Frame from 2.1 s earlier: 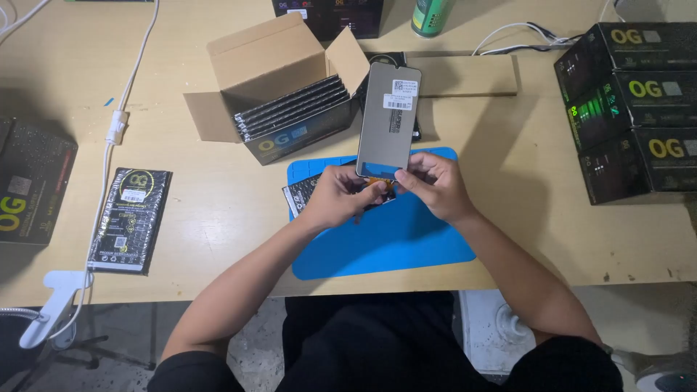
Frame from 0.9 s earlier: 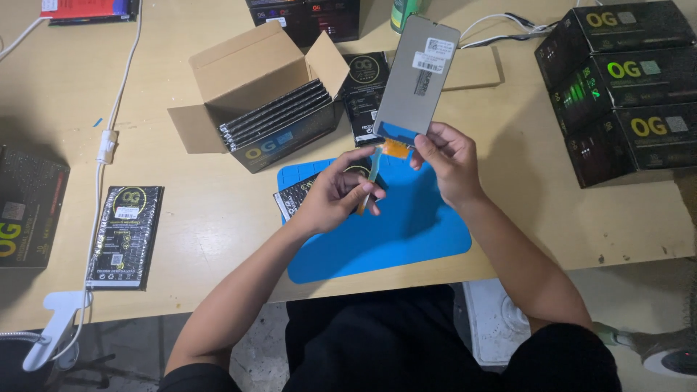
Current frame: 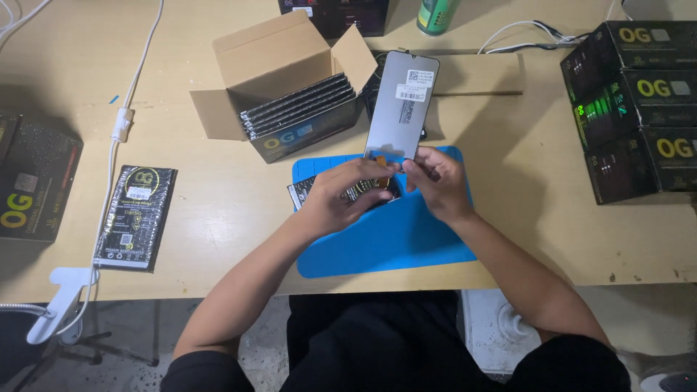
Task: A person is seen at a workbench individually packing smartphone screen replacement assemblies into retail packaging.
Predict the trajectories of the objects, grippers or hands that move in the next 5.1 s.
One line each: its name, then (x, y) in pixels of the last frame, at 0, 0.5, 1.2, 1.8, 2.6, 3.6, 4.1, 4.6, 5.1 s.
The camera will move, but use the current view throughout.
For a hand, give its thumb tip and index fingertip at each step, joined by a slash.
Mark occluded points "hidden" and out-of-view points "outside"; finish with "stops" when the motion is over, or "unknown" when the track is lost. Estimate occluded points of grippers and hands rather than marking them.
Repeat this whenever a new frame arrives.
phone screen assembly with orange flex cable: (401, 107) (395, 110) (381, 144) (415, 136) (363, 180) (383, 153) (397, 164) (377, 211) (397, 180)
left hand: (393, 193)/(399, 173) (392, 188)/(395, 170) (390, 193)/(390, 190) (395, 204)/(399, 198) (363, 166)/(358, 166) (399, 204)/(392, 150) (377, 178)/(371, 130) (371, 174)/(384, 155) (410, 219)/(394, 141)
right hand: (405, 163)/(403, 161) (401, 167)/(399, 170) (413, 178)/(392, 178) (396, 202)/(414, 166) (369, 241)/(368, 169) (392, 209)/(381, 160) (410, 191)/(388, 165) (384, 217)/(366, 215) (397, 195)/(377, 194)

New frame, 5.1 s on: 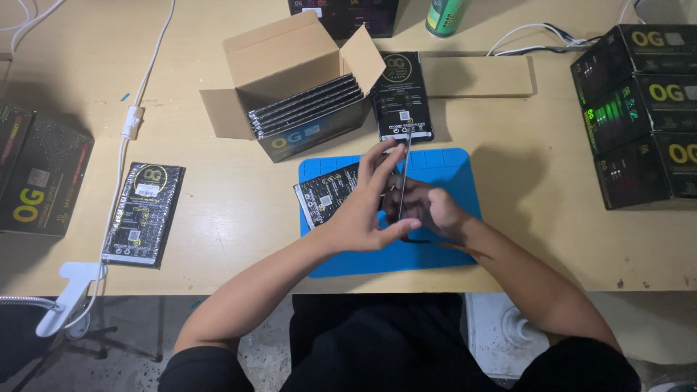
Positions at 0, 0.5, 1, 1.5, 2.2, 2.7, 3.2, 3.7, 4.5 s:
phone screen assembly with orange flex cable: (405, 183) (408, 152) (423, 143) (432, 161) (435, 179) (431, 173) (405, 140) (408, 135) (411, 145)
left hand: (418, 223)/(404, 145) (395, 187)/(380, 125) (377, 166)/(382, 139) (388, 200)/(412, 160) (368, 198)/(385, 135) (382, 179)/(402, 159) (362, 156)/(370, 135) (370, 159)/(376, 141) (395, 185)/(399, 167)
right hand: (404, 198)/(384, 197) (405, 177)/(402, 176) (418, 169)/(418, 157) (414, 186)/(445, 138) (468, 164)/(456, 123) (461, 150)/(437, 136) (461, 156)/(451, 117) (463, 138)/(468, 125) (418, 180)/(422, 178)

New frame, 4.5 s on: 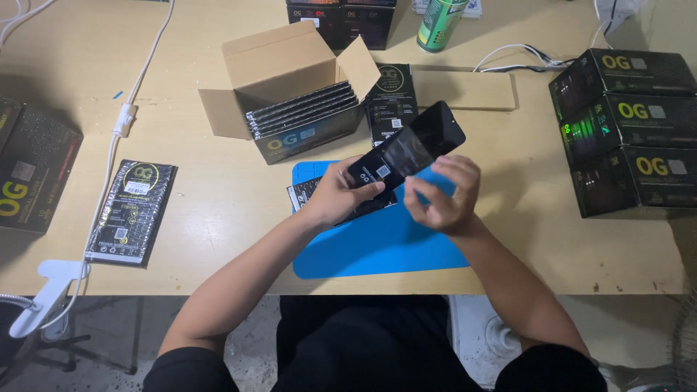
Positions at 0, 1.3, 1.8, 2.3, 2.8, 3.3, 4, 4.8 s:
phone screen assembly with orange flex cable: (403, 149) (389, 156) (393, 186) (404, 170) (387, 145) (394, 143) (406, 146) (438, 133)
left hand: (388, 187)/(392, 170) (364, 176)/(370, 168) (357, 168)/(368, 180) (373, 166)/(381, 168) (355, 152)/(363, 153) (358, 154)/(381, 152) (359, 154)/(384, 153) (373, 221)/(356, 162)
right hand: (409, 182)/(413, 181) (455, 152)/(459, 157) (460, 148)/(456, 152) (474, 153)/(472, 159) (475, 133)/(468, 135) (371, 205)/(363, 180) (479, 131)/(451, 112) (473, 130)/(487, 111)

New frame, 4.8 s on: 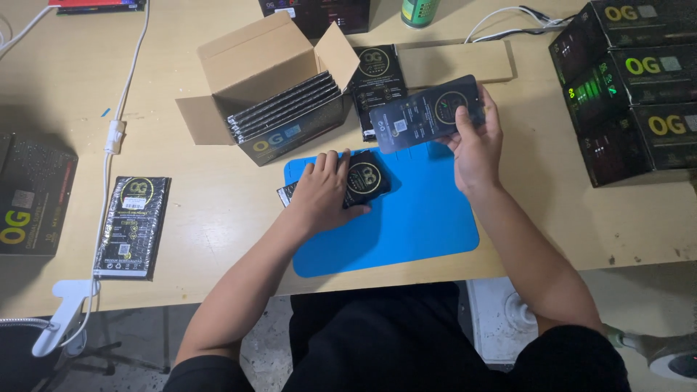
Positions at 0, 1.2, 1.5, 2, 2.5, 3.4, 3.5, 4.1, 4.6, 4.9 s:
black OG bubble pouch: (338, 185) (338, 168) (355, 157) (324, 123) (272, 71) hidden hidden hidden hidden hidden
black OG bubble pouch: (378, 86) (378, 86) (378, 86) (378, 86) (378, 86) (378, 86) (378, 86) (396, 103) (335, 152) (358, 158)
left hand: (369, 212)/(346, 153) (376, 190)/(350, 119) (349, 174)/(341, 114) (300, 136)/(307, 117) (236, 94)/(259, 59) (299, 116)/(279, 98) (302, 118)/(281, 100) (302, 120)/(284, 101) (381, 195)/(302, 113) (380, 190)/(320, 110)
right hand: (463, 107)/(478, 84) (380, 166)/(371, 147) (399, 154)/(394, 138) (416, 139)/(409, 117) (393, 143)/(389, 121) (397, 132)/(394, 113) (397, 131)/(393, 113) (421, 132)/(431, 107) (387, 177)/(375, 157) (363, 209)/(373, 160)

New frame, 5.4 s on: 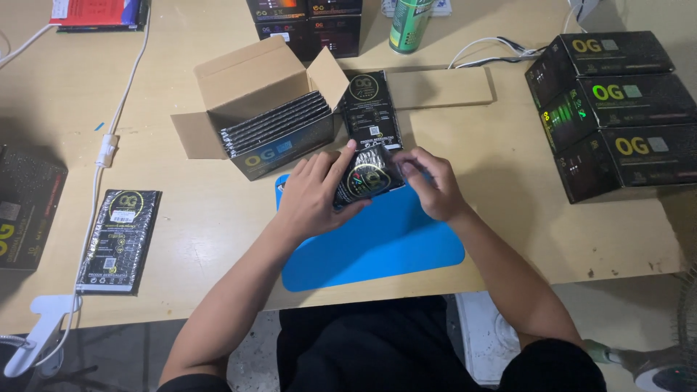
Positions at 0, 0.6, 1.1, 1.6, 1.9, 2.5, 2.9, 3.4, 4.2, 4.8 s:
black OG bubble pouch: (351, 182) (351, 175) (349, 198) (340, 195) (334, 208) stops
phone screen assembly with orange flex cable: hidden (399, 148) (442, 140) (417, 167) (403, 182) (371, 141) (381, 142) (378, 135) (373, 142) (388, 133)
left hand: (366, 202)/(354, 142) (365, 201)/(350, 140) (366, 223)/(362, 170) (368, 217)/(362, 179) (372, 205)/(381, 200) (348, 177)/(358, 164) (379, 213)/(380, 199) (374, 201)/(383, 218) (377, 201)/(372, 206) (365, 188)/(379, 202)
right hand: (405, 166)/(392, 165) (417, 144)/(410, 155) (493, 114)/(475, 126) (460, 129)/(450, 151) (436, 146)/(426, 163) (378, 186)/(377, 196) (384, 182)/(383, 189) (382, 180)/(380, 187) (366, 189)/(382, 201) (390, 175)/(394, 194)

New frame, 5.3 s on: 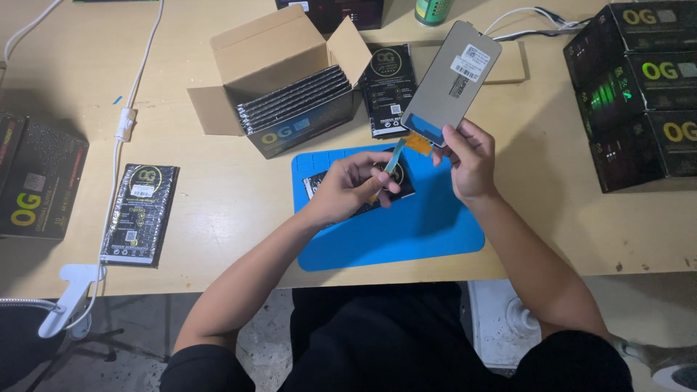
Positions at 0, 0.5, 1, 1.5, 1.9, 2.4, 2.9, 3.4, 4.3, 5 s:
phone screen assembly with orange flex cable: (452, 83) (444, 89) (417, 107) (388, 130) (378, 154) (357, 142) (348, 128) (358, 124) (397, 125) (392, 135)
left hand: (390, 177)/(401, 158) (400, 199)/(398, 193) (392, 190)/(390, 176) (389, 178)/(395, 170) (381, 176)/(386, 174) (334, 153)/(334, 141) (289, 124)/(300, 134) (305, 120)/(313, 130) (377, 164)/(375, 147) (376, 173)/(380, 152)
right hand: (447, 127)/(446, 146) (447, 123)/(447, 144) (417, 137)/(417, 160) (403, 151)/(394, 169) (404, 159)/(383, 175) (400, 164)/(405, 159) (402, 158)/(398, 155) (409, 149)/(406, 146) (452, 117)/(454, 110) (433, 130)/(432, 130)

